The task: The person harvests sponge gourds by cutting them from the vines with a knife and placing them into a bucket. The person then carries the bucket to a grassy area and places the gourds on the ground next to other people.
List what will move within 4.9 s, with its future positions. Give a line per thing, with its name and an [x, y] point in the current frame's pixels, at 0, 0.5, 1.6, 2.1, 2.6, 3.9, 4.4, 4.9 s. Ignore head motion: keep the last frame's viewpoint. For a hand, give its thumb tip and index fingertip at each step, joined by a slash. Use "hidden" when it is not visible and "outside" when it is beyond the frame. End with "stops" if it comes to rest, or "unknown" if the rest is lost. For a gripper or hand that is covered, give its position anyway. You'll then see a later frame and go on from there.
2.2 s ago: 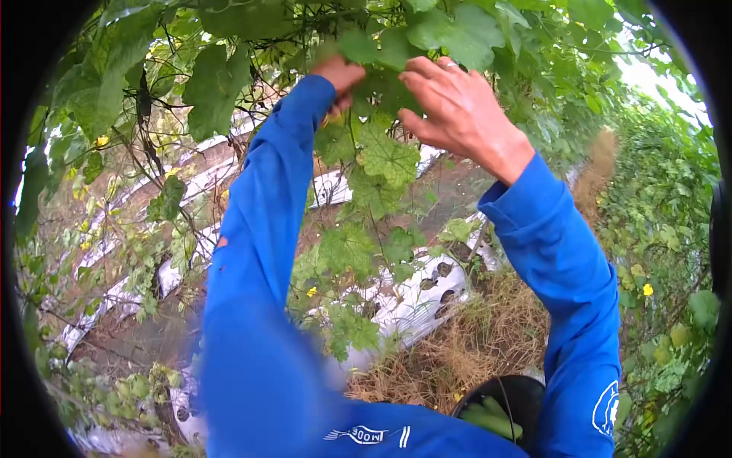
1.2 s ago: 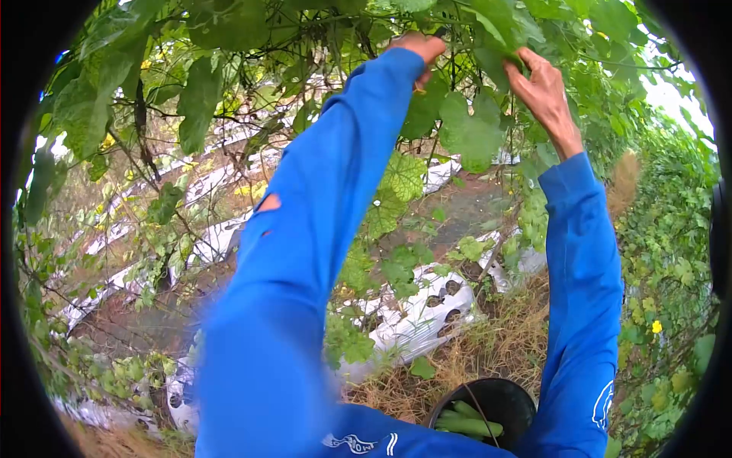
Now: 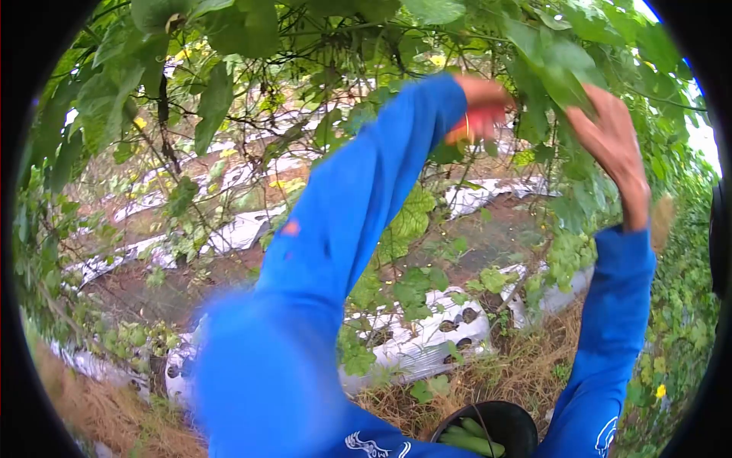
red-handled knife: [480, 119] [465, 85] [517, 142] [522, 63] [554, 117] [563, 148] [593, 103] [553, 138]
black bucket with gourds: [486, 432] [485, 422] [540, 409] [565, 350] [581, 332] [624, 327] [615, 331] [619, 311]
left hand: [511, 100]/[499, 119] [466, 93]/[457, 115] [520, 144]/[499, 155] [525, 74]/[511, 77] [553, 123]/[536, 133] [575, 128]/[566, 141] [594, 112]/[587, 123] [573, 121]/[562, 127]
right hand: [573, 111]/[581, 97] [542, 116]/[558, 106] [588, 165]/[595, 160] [572, 127]/[576, 127] [617, 102]/[626, 104] [598, 160]/[600, 158] [630, 147]/[631, 140] [615, 135]/[617, 127]

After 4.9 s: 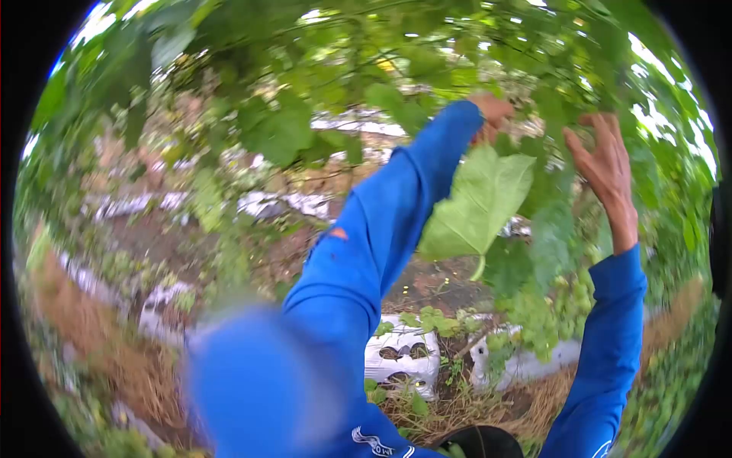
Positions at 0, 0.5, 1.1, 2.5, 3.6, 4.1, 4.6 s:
red-handled knife: [405, 131] [273, 204] [215, 57] [113, 182] [287, 152] [569, 142] [583, 184]
black bucket with gourds: [480, 443] [421, 427] [301, 378] hidden [437, 440] outside outside
broad green leaf: hidden hidden [178, 33] [183, 236] hidden hidden hidden
left hand: [512, 118]/[499, 131] [268, 208]/[285, 230] [219, 31]/[223, 47] [111, 175]/[125, 179] [280, 142]/[295, 163] [588, 129]/[581, 151] [591, 166]/[590, 182]
right hand: [574, 134]/[586, 123] [408, 128]/[422, 110] [221, 26]/[221, 8] [212, 232]/[195, 224] [418, 345]/[419, 342] [529, 388]/[524, 384] [627, 229]/[636, 216]

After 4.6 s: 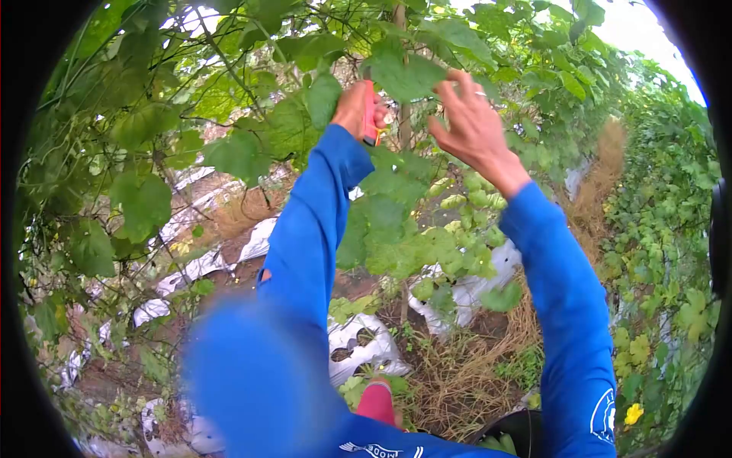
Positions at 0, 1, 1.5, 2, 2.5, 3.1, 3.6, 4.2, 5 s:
red-handled knife: [369, 105] [422, 126] [476, 119] [514, 117] [582, 107] [601, 41] hidden hidden hidden
black bucket with gourds: [512, 436] [530, 249] [572, 239] [606, 263] [626, 226] [611, 208] [612, 204] [599, 236] [593, 272]
green sponge gourd: hidden hidden [577, 33] [577, 33] [577, 37] [587, 46] [585, 52] [572, 163] hidden
rounded veined leaf: [406, 73] [448, 71] [482, 99] [554, 226] hidden hidden hidden hidden hidden
left hand: [367, 81]/[378, 97] [415, 90]/[426, 106] [443, 97]/[451, 113] [513, 113]/[512, 129] [582, 106]/[575, 118] [599, 42]/[588, 37] [598, 40]/[586, 35] [528, 130]/[518, 138] [489, 229]/[490, 240]
right hand: [441, 118]/[446, 95] [479, 53]/[481, 47] [487, 87]/[492, 85] [573, 149]/[571, 143] [591, 34]/[581, 29] [590, 43]/[588, 42] [595, 54]/[594, 57] [586, 154]/[578, 157] [553, 249]/[549, 254]

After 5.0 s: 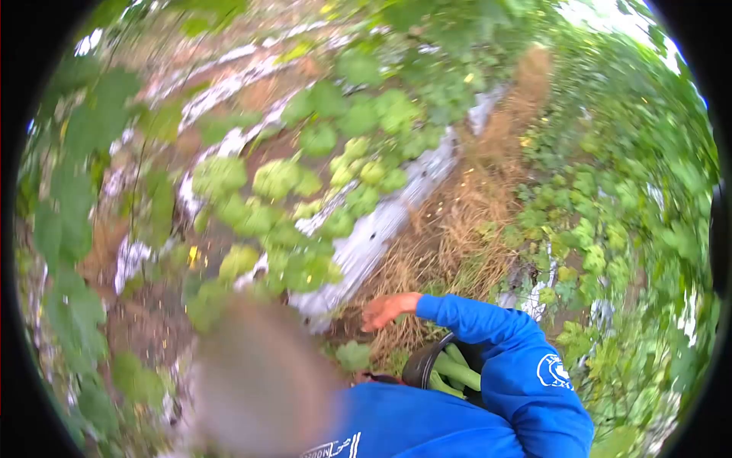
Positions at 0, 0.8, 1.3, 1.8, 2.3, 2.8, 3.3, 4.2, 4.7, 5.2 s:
red-handled knife: hidden hidden hidden [498, 150] [520, 127] [514, 96] [535, 76] [573, 52] hidden hidden
black bucket with gourds: [446, 369] [502, 350] [520, 310] [543, 257] [565, 176] [566, 140] [568, 100] [585, 106] hidden hidden
leafy vine shoot: hidden hidden hidden hidden hidden [610, 86] [610, 86] [607, 68] [604, 51] hidden
left hand: [224, 340]/[235, 347] [389, 249]/[384, 262] [451, 161]/[445, 172] [497, 148]/[494, 158] [520, 124]/[519, 132] [515, 93]/[515, 100] [538, 77]/[535, 79] [575, 54]/[572, 56] [591, 13]/[590, 16] unknown
right hand: [367, 332]/[369, 324] [492, 304]/[486, 306] [534, 277]/[527, 280] [547, 231]/[542, 235] [575, 151]/[572, 154] [615, 88]/[619, 94] [596, 65]/[600, 69] [606, 64]/[610, 67] [603, 49]/[605, 53] unknown

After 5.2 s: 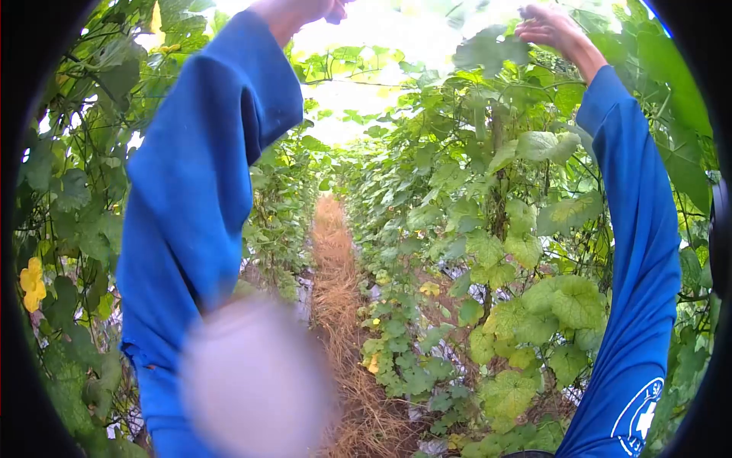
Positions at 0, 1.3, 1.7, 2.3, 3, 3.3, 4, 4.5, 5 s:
red-handled knife: hidden [384, 42] hidden hidden hidden hidden hidden [227, 328] hidden
black bucket with gourds: hidden hidden hidden hidden hidden hidden outside [453, 432] [412, 389]
leafy vine shoot: hidden [489, 36] [471, 66] outside hidden hidden hidden hidden hidden

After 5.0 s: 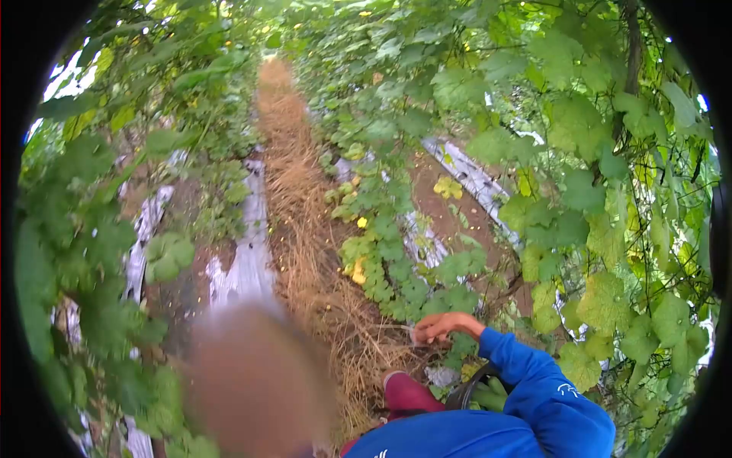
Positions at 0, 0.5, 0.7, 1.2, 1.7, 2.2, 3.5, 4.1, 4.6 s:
black bucket with gourds: [480, 392] [448, 303] [438, 273] [384, 208] [334, 157] [327, 137] [311, 103] [301, 90] [296, 87]
left hand: [311, 377]/[306, 381] [316, 269]/[313, 280] [303, 262]/[302, 269] [274, 235]/[275, 238] [256, 171]/[259, 175] [252, 158]/[254, 162] [253, 113]/[254, 115] [258, 107]/[258, 109] [257, 102]/[257, 103]
right hand: [420, 337]/[414, 339] [399, 258]/[396, 261] [389, 225]/[387, 233] [346, 190]/[349, 200] [314, 148]/[314, 157] [313, 131]/[314, 137] [298, 106]/[297, 109] [289, 94]/[290, 97] [290, 85]/[292, 88]

